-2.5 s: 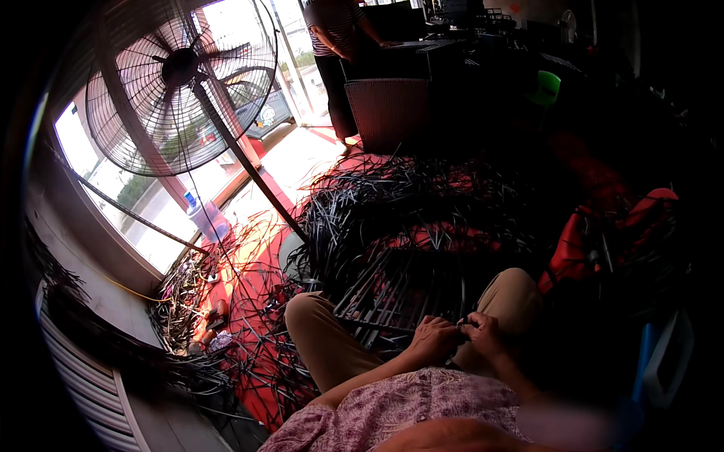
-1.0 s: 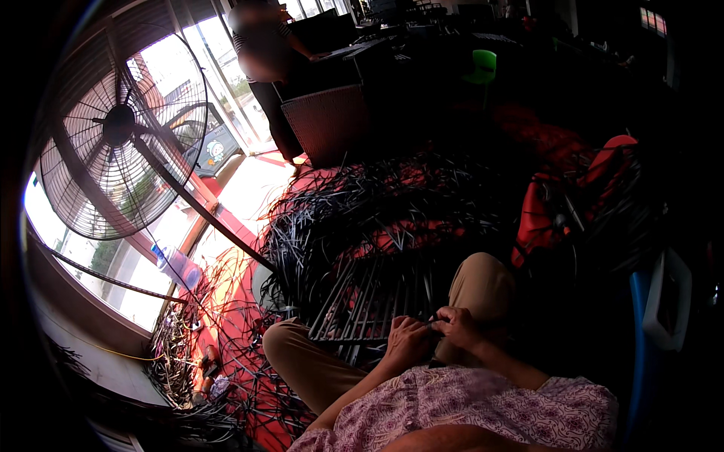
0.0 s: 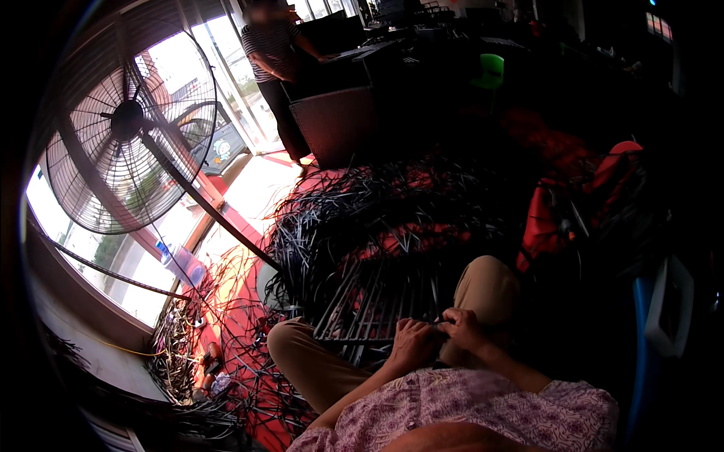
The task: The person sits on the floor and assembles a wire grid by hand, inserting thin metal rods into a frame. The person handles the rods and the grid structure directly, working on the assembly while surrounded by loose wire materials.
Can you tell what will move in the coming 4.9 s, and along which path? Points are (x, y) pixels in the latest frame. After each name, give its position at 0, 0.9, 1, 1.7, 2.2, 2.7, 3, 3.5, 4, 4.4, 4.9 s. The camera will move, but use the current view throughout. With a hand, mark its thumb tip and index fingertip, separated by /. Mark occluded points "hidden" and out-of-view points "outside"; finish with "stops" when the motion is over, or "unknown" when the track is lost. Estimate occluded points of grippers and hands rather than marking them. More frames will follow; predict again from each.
right hand: (439, 329)/(443, 324) (444, 322)/(448, 320) (444, 324)/(447, 322) (443, 324)/(444, 322) (444, 321)/(447, 322) (445, 320)/(446, 322) (452, 321)/(453, 323) (446, 322)/(449, 323) stops

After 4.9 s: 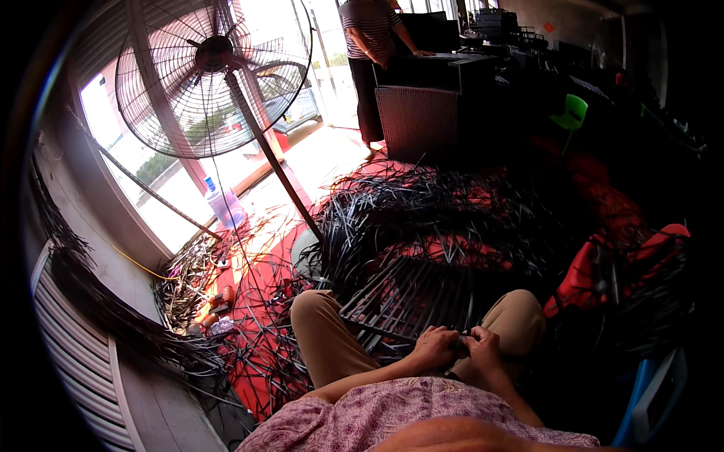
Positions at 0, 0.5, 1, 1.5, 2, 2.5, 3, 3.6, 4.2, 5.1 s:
dark metal rod grid frame: (412, 301) (411, 301) (414, 304) (413, 300) (415, 299) (416, 298) (422, 296) (428, 289) (433, 289) (424, 294)
left hand: (460, 350)/(454, 342) (454, 351)/(456, 344) (459, 350)/(454, 341) (460, 352)/(452, 341) (456, 349)/(452, 336) (453, 348)/(452, 339) (449, 356)/(446, 346) (432, 357)/(439, 349) stops
right hand: (466, 337)/(468, 339) (464, 336)/(468, 339) (464, 337)/(468, 340) (462, 337)/(468, 339) (462, 335)/(466, 336) (460, 336)/(466, 337) (459, 344)/(465, 340) (451, 350)/(456, 345) (450, 349)/(458, 346) unknown

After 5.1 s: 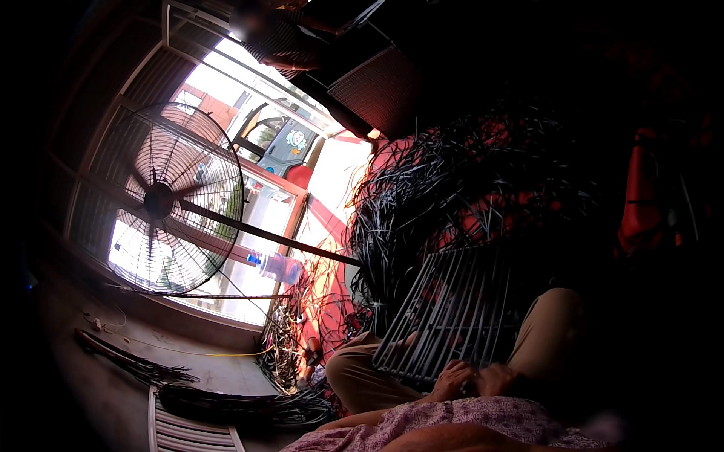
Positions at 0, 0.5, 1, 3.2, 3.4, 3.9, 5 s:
dark metal rod grid frame: (447, 314) (447, 314) (447, 314) (445, 316) (445, 316) (442, 317) (424, 329)

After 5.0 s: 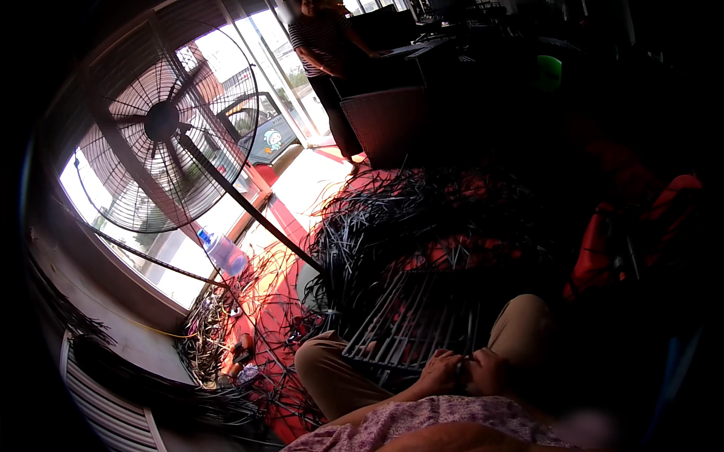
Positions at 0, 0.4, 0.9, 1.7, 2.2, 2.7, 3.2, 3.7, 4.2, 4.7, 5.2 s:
left hand: (458, 378)/(462, 359) (461, 370)/(459, 355) (460, 381)/(454, 369) (461, 382)/(453, 372) (458, 383)/(455, 371) (187, 427)/(162, 375) (192, 428)/(191, 401) (404, 353)/(407, 347) (449, 384)/(453, 371) stops
right hand: (467, 362)/(474, 361) (463, 359)/(470, 356) (462, 368)/(468, 366) (459, 374)/(466, 372) stops

